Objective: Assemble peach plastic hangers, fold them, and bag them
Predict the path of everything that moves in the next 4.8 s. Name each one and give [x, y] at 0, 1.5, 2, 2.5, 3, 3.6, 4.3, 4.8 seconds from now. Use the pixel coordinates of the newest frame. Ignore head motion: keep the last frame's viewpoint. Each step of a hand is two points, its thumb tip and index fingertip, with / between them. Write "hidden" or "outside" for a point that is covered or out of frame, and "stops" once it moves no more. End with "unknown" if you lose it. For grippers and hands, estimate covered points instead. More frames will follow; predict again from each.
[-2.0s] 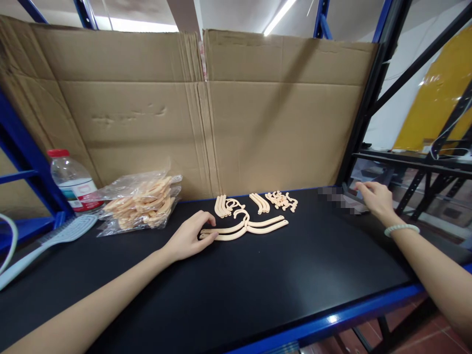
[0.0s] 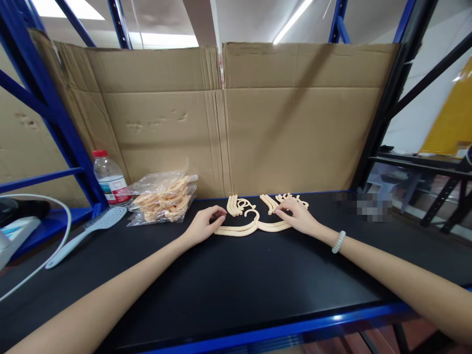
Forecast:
peach hanger arm: [229, 206] [226, 206] [221, 202] [232, 212] [236, 221] [238, 224] [232, 219] [228, 222]
peach hanger hook: [243, 202] [242, 190] [263, 180] [262, 199] [261, 205] [261, 205] [262, 203] [257, 205]
left hand: [225, 217]/[227, 216] [229, 203]/[226, 199] [226, 199]/[223, 196] [241, 215]/[237, 214] [243, 223]/[239, 219] [247, 227]/[241, 224] [245, 221]/[238, 221] [252, 229]/[238, 226]
right hand: [276, 210]/[274, 214] [246, 192]/[247, 190] [258, 192]/[260, 193] [257, 219]/[259, 220] [259, 222]/[261, 226] [256, 223]/[263, 227] [254, 223]/[261, 226] [265, 203]/[261, 203]

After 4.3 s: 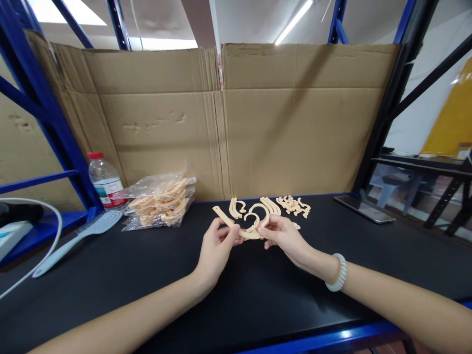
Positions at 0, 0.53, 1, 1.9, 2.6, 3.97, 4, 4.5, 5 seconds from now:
peach hanger arm: [231, 224] [226, 227] [224, 227] [224, 229] [225, 229] [234, 240] [234, 241] [236, 246] [236, 246]
peach hanger hook: [263, 207] [258, 209] [256, 209] [252, 215] [252, 215] [256, 217] [256, 218] [256, 222] [256, 222]
peach hanger arm: [267, 206] [267, 206] [270, 204] [265, 209] [264, 215] [278, 239] [278, 240] [282, 240] [282, 240]
left hand: [244, 226]/[237, 226] [252, 235]/[237, 232] [250, 235]/[235, 231] [252, 237]/[232, 231] [253, 238]/[232, 232] [226, 242]/[223, 238] [226, 243]/[223, 238] [227, 243]/[225, 232] [226, 238]/[229, 220]
right hand: [254, 229]/[262, 231] [266, 207]/[262, 207] [269, 204]/[265, 207] [257, 231]/[255, 223] [254, 241]/[256, 233] [293, 237]/[292, 232] [294, 237]/[292, 233] [319, 192]/[323, 193] unknown

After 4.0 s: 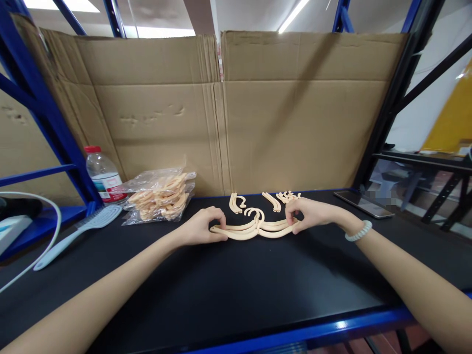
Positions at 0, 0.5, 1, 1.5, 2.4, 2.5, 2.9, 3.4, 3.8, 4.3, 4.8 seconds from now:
left hand: [226, 237]/[223, 232] [227, 237]/[226, 226] [227, 232]/[229, 214] [228, 229]/[229, 215] [234, 234]/[235, 231] stops
right hand: [294, 231]/[292, 227] [319, 187]/[323, 188] unknown

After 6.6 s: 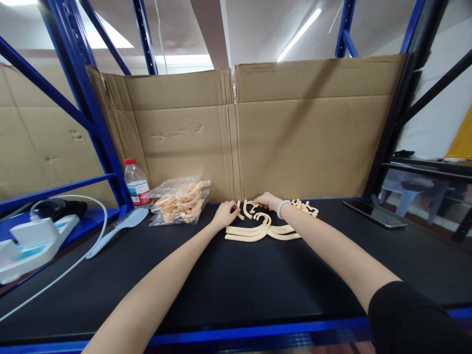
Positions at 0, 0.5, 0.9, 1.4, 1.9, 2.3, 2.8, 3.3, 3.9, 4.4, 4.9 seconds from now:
peach hanger arm: [239, 211] [229, 208] [243, 209] [250, 220] [252, 223] [252, 223] [247, 219] [247, 218] [243, 221] [242, 220] [239, 220]
peach hanger hook: [252, 204] [272, 185] [280, 195] [272, 207] [272, 209] [273, 210] [273, 207] [267, 211] [264, 211] stops
peach hanger arm: [278, 205] [278, 205] [278, 205] [278, 205] [278, 205] [278, 205] [278, 205] [278, 205] [280, 207] [288, 203] [269, 206]
left hand: [241, 210]/[239, 205] [233, 202]/[231, 199] [249, 213]/[247, 211] [258, 228]/[253, 225] [261, 230]/[258, 231] [261, 231]/[258, 231] [259, 226]/[252, 226] [267, 233]/[254, 227] [264, 232]/[249, 227] stops
right hand: [252, 200]/[253, 201] [271, 198]/[271, 198] [272, 212]/[273, 213] [269, 226]/[271, 229] [265, 227]/[268, 229] [264, 229]/[269, 229] [266, 224]/[271, 226] [264, 230]/[263, 232] [285, 214]/[281, 214] [285, 198]/[281, 199] [274, 217]/[274, 202]

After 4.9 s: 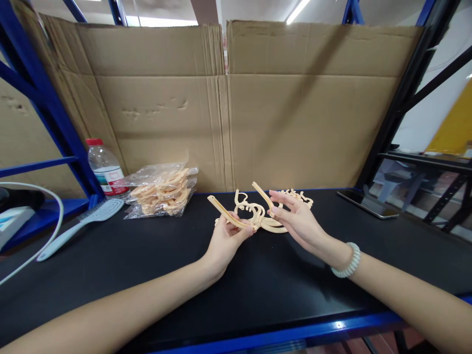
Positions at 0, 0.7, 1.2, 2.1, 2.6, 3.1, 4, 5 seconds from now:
peach hanger arm: [229, 216] [230, 217] [229, 217] [224, 199] [238, 239] [239, 236] stops
peach hanger hook: [258, 207] [256, 207] [257, 207] [254, 181] [257, 214] stops
peach hanger arm: [265, 198] [266, 206] [268, 208] [277, 204] [281, 237] [282, 234] stops
left hand: [257, 228]/[240, 219] [258, 232]/[242, 221] [257, 230]/[239, 221] [225, 199]/[218, 196] [229, 239]/[223, 234] [227, 234]/[225, 230] [229, 233]/[227, 231] [224, 208]/[214, 221]
right hand: [270, 210]/[270, 193] [260, 226]/[257, 218] [259, 232]/[265, 228] [285, 207]/[287, 202] [299, 234]/[301, 227] [297, 230]/[299, 225] [299, 226]/[300, 223] [289, 207]/[294, 211]

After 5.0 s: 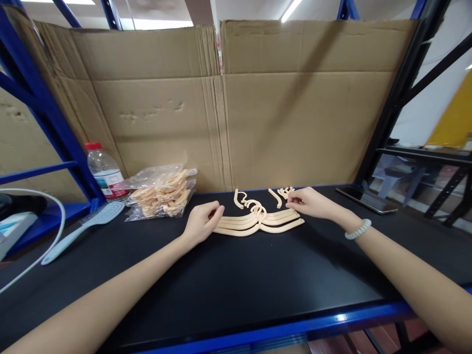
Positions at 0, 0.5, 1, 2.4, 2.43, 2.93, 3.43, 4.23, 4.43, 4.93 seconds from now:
peach hanger arm: [236, 200] [236, 200] [236, 200] [236, 200] [236, 200] [236, 199] [233, 200] [227, 202] [231, 217] [236, 225]
peach hanger hook: [243, 196] [243, 196] [243, 196] [243, 196] [243, 196] [242, 195] [240, 195] [260, 181] [271, 192] [262, 205]
left hand: [223, 208]/[213, 221] [213, 213]/[215, 219] [215, 214]/[218, 218] [219, 198]/[221, 200] [222, 196]/[223, 198] [237, 197]/[233, 193] unknown
right hand: [287, 205]/[292, 209] [287, 205]/[293, 209] [289, 204]/[293, 208] [270, 194]/[270, 196] [267, 192]/[267, 195] [239, 196]/[242, 195] [235, 193]/[239, 191] [260, 201]/[266, 205] [266, 215]/[267, 213] [263, 228]/[262, 230]

